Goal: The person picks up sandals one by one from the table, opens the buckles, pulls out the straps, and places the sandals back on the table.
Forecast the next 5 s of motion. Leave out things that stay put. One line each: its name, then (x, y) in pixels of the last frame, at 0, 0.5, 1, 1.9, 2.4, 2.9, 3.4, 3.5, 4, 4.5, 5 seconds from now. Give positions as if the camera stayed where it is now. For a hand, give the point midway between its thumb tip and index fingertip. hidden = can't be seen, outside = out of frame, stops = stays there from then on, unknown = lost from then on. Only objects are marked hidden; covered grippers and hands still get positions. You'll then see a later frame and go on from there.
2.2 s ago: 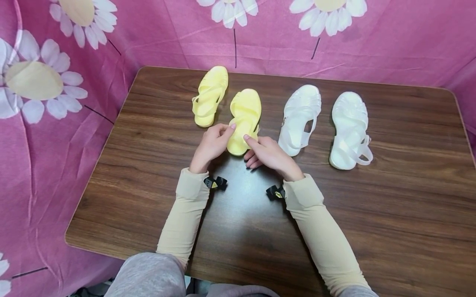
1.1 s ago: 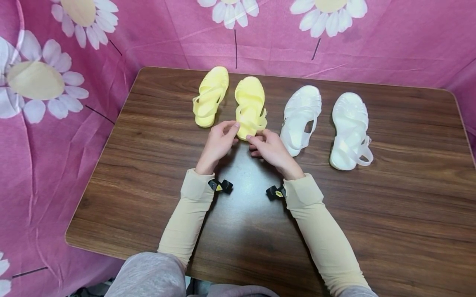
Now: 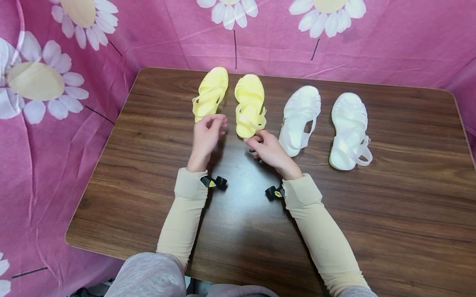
yellow jelly sandal: (210, 97) (210, 97) (210, 97) (213, 112) (213, 120) (214, 135) (218, 147) (220, 150) (222, 151) stops
left hand: (227, 116) (201, 113) (199, 110) (202, 123) (205, 132) (209, 148) (213, 161) (215, 164) (218, 165) (214, 168) (213, 172)
right hand: (251, 138) (253, 139) (247, 146) (229, 136) (225, 134) (228, 144) (236, 152) (237, 151) (238, 146) (238, 155) (230, 148)

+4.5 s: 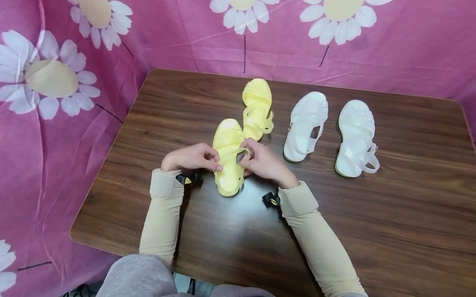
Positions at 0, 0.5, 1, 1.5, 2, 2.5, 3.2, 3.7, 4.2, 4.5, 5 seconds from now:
right hand: (245, 158) (238, 150) (222, 171) (223, 170) (225, 171) (226, 171) (226, 174) (226, 172) (228, 166) stops

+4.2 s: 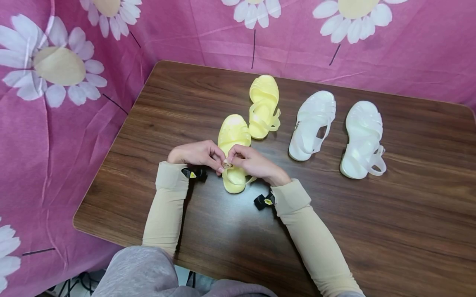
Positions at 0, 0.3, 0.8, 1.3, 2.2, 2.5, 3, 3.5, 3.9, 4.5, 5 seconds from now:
right hand: (233, 162) (230, 162) (233, 163) (234, 161) (232, 165) (231, 166) (231, 166) (234, 166) (235, 164) (239, 161) (236, 173)

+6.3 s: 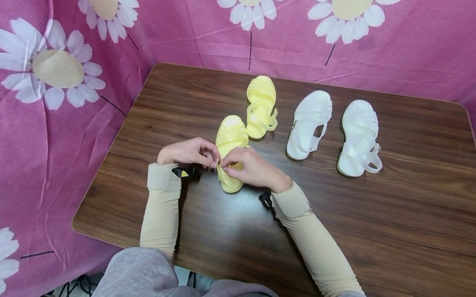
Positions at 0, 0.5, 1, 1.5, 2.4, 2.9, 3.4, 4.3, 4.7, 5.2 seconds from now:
yellow jelly sandal: (231, 153) (232, 154) (232, 154) (232, 153) (231, 153) (230, 151) (228, 144) (228, 133) (227, 130) (226, 123)
left hand: (221, 165) (220, 165) (219, 164) (220, 168) (221, 172) (219, 166) (220, 157) (222, 141) (222, 137) (220, 130)
right hand: (228, 169) (253, 147) (254, 152) (249, 170) (241, 175) (239, 168) (237, 160) (234, 148) (234, 143) (236, 141)

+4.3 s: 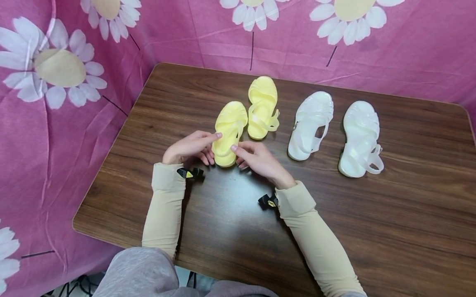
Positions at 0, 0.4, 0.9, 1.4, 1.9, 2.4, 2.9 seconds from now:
yellow jelly sandal: (229, 134) (229, 130) (227, 123) (227, 113) (227, 106) (228, 103) (229, 102)
left hand: (224, 142) (223, 138) (222, 131) (222, 125) (222, 118) stops
right hand: (236, 148) (236, 143) (237, 141) (233, 136) (232, 132) (234, 129) (232, 133)

